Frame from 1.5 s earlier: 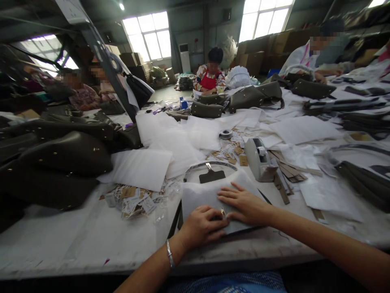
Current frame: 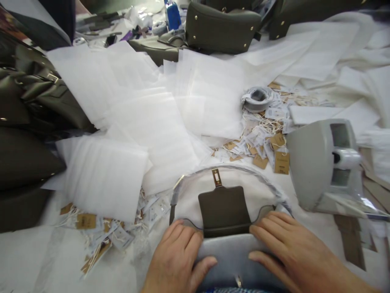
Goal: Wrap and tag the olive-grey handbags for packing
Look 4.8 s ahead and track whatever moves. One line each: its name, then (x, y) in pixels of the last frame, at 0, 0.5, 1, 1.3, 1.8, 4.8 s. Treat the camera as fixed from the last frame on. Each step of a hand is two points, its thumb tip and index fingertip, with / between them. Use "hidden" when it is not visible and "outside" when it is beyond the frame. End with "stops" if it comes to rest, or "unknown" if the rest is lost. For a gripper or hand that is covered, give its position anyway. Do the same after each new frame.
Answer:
olive-grey handbag: (229, 243) (229, 241) (231, 245) (234, 248) (235, 257) hidden
white foam wrapping sheet: (230, 262) (231, 257) (238, 270) (247, 275) (250, 283) hidden
left hand: (215, 257)/(204, 242) (216, 240)/(203, 234) (230, 283)/(229, 255) outside/(236, 272) outside/(238, 274) unknown
right hand: (250, 250)/(250, 239) (239, 235)/(246, 225) (239, 231)/(241, 217) (239, 230)/(242, 216) (230, 209)/(226, 193) outside

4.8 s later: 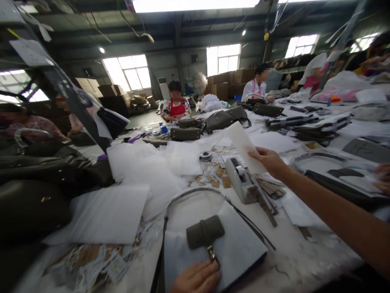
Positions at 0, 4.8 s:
right hand: (247, 154)/(244, 151) outside

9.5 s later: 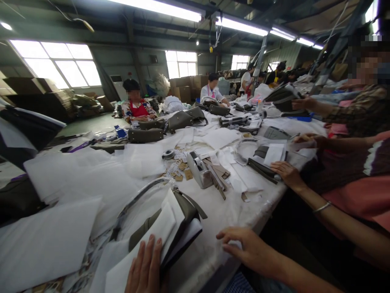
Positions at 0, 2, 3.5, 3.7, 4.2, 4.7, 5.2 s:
olive-grey handbag: (155, 239) (161, 241) (153, 220) (154, 218) (154, 219) (153, 219) (157, 218)
white foam wrapping sheet: (116, 259) (124, 253) (120, 229) (122, 225) stops
folded white foam pad: (149, 244) (167, 245) (158, 222) (159, 220) (159, 221) (158, 222) (160, 225)
narrow white foam strip: (235, 245) (186, 208) (186, 225) (186, 225) (184, 225) (177, 209) (184, 208)
left hand: (161, 265)/(159, 243) (181, 262)/(184, 243) (166, 234)/(172, 218) (163, 237)/(172, 216) (186, 231)/(179, 213) stops
right hand: (224, 245)/(223, 247) (170, 198)/(174, 193) (195, 224)/(180, 227) (195, 227)/(182, 228) (199, 235)/(183, 231) (176, 209)/(173, 211) (171, 201)/(176, 202)

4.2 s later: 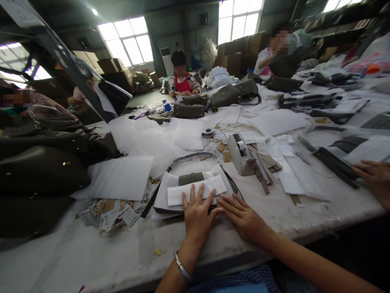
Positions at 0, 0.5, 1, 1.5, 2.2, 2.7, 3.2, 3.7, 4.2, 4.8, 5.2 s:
narrow white foam strip: (217, 201) (214, 186) (218, 187) (219, 188) (221, 197) (221, 197) (221, 197) (221, 197) (219, 198) (218, 188) (218, 190)
right hand: (232, 216)/(217, 207) (214, 186)/(210, 187) (207, 177)/(211, 179) (229, 191)/(220, 185) (237, 225)/(229, 227) (239, 226)/(227, 221) (235, 233)/(225, 233) (234, 239)/(224, 239) (219, 193)/(215, 197) (214, 190)/(215, 187) (215, 180)/(215, 181)

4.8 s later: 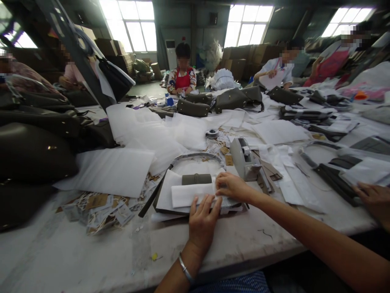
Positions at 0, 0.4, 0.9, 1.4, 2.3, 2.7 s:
narrow white foam strip: (222, 191) (222, 194) (225, 202) stops
piece of clear tape: hidden hidden (253, 151) (260, 152) (270, 183) (247, 239)
right hand: (217, 193)/(218, 190) (220, 183)/(219, 184) (246, 150)/(247, 155) (257, 153)/(257, 157) (280, 187)/(270, 185) (251, 238)/(244, 241)

